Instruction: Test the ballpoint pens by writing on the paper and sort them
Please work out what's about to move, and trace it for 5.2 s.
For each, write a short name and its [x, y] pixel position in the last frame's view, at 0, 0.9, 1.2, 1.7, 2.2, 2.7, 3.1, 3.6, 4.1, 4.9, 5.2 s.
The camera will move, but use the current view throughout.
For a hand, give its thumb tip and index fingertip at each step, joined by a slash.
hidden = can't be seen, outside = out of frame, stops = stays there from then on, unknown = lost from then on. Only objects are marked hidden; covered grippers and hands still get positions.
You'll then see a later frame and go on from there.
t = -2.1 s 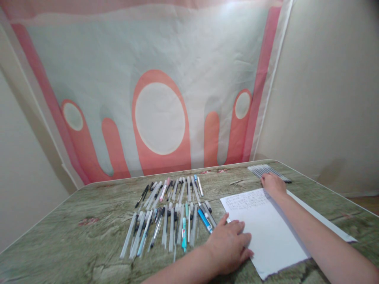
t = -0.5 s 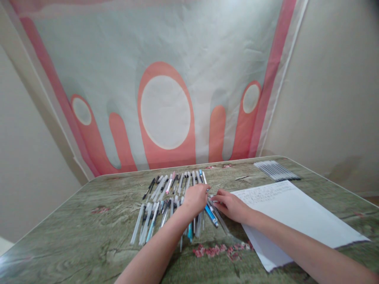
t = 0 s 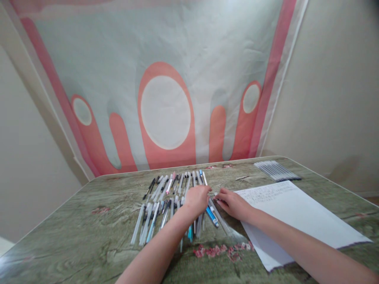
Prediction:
translucent white pen barrel: [219, 216] [217, 207] [221, 204] [222, 204] [224, 199] [222, 196] [221, 194] [209, 182] [186, 169] [191, 172] [200, 174]
thin black ink refill: hidden hidden hidden hidden hidden hidden hidden [206, 191] [215, 175] [219, 175] [219, 174]
left hand: [208, 196]/[211, 192] [210, 195]/[211, 192] [210, 195]/[210, 192] [210, 195]/[210, 193] [220, 193]/[218, 197] [219, 185]/[217, 187] [216, 185]/[215, 185] [198, 173]/[198, 173] [179, 169]/[178, 170] [184, 170]/[184, 171] [190, 173]/[194, 173]
right hand: [220, 202]/[215, 202] [222, 211]/[221, 206] [227, 210]/[224, 203] [228, 210]/[223, 202] [225, 199]/[222, 195] [220, 196]/[217, 192] [221, 198]/[218, 192] [217, 196]/[216, 197] [226, 179]/[226, 182] [230, 175]/[229, 178] [231, 174]/[233, 173]

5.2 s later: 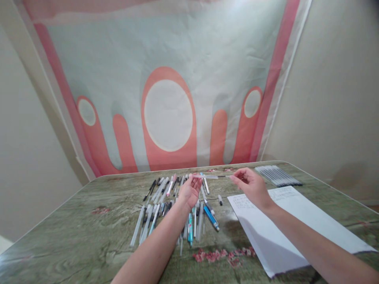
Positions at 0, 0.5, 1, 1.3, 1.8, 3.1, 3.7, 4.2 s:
translucent white pen barrel: [203, 177] [213, 181] [210, 180] [206, 182] [206, 183] [206, 184] [209, 186] [209, 186]
small black pen end plug: [221, 203] [221, 203] [221, 203] [224, 201] [228, 198] [227, 200] [223, 186] [222, 187]
left hand: [192, 175]/[195, 175] [201, 180]/[205, 181] [201, 182]/[204, 181] [199, 182]/[203, 183] stops
right hand: [233, 177]/[235, 176] [231, 182]/[226, 179] [229, 189]/[224, 177] [220, 199]/[219, 201] [222, 196]/[220, 198] [223, 199]/[222, 200] [226, 189]/[223, 187] [226, 189]/[222, 187]

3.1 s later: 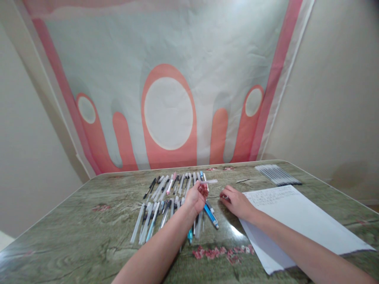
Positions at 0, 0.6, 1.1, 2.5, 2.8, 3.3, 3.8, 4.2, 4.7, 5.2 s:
small black pen end plug: [226, 198] [223, 184] [222, 185] [222, 186] [222, 185] [222, 185] [222, 185] hidden hidden hidden
right hand: [223, 198]/[222, 199] [226, 187]/[223, 186] stops

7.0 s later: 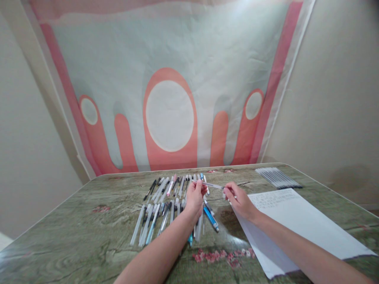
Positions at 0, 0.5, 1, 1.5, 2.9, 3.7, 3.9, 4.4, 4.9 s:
translucent white pen barrel: [211, 185] [212, 184] [212, 185] [212, 185] [214, 185] [251, 172] [270, 168] [304, 196] [301, 197]
left hand: [202, 179]/[202, 184] [203, 179]/[204, 182] [203, 179]/[203, 182] [202, 179]/[204, 182] [206, 180]/[206, 179] [253, 224]/[256, 220] [259, 245]/[258, 229] stops
right hand: [225, 190]/[225, 193] [227, 188]/[227, 193] [226, 189]/[226, 191] [227, 187]/[226, 194] [227, 185]/[229, 197] [245, 168]/[238, 170] [257, 169]/[257, 171] [286, 198]/[290, 203] [285, 199]/[289, 204]

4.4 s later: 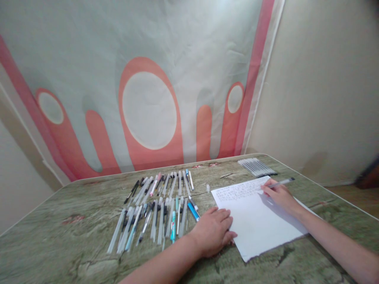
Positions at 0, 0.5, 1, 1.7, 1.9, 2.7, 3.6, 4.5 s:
translucent white pen barrel: [277, 184] [275, 185] [276, 185] [276, 184] [276, 184] [276, 184] [255, 190] [226, 186]
left hand: [237, 237]/[236, 222] [237, 237]/[236, 222] [237, 237]/[236, 222] [237, 237]/[236, 222] [237, 237]/[236, 222] [237, 237]/[235, 221] [236, 239]/[233, 225] [200, 198]/[201, 198]
right hand: [262, 187]/[266, 192] [262, 189]/[266, 192] [263, 189]/[266, 193] [263, 188]/[266, 192] [263, 188]/[266, 192] [263, 189]/[266, 192] [245, 188]/[239, 185] [217, 181]/[212, 180]

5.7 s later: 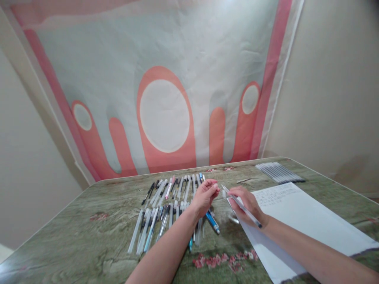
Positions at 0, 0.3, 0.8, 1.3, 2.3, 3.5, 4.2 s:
translucent white pen barrel: [242, 207] [243, 205] [242, 189] [245, 190] [244, 190] [244, 190] [247, 188]
left hand: [217, 185]/[216, 183] [217, 186]/[215, 183] [220, 190]/[218, 186] [221, 188]/[218, 184] [223, 189]/[219, 183] [223, 190]/[220, 184] [217, 186]/[216, 184]
right hand: [232, 201]/[227, 195] [232, 200]/[229, 195] [233, 188]/[234, 190] [233, 188]/[235, 191] [233, 188]/[234, 192] [233, 189]/[233, 193] [235, 187]/[233, 190]

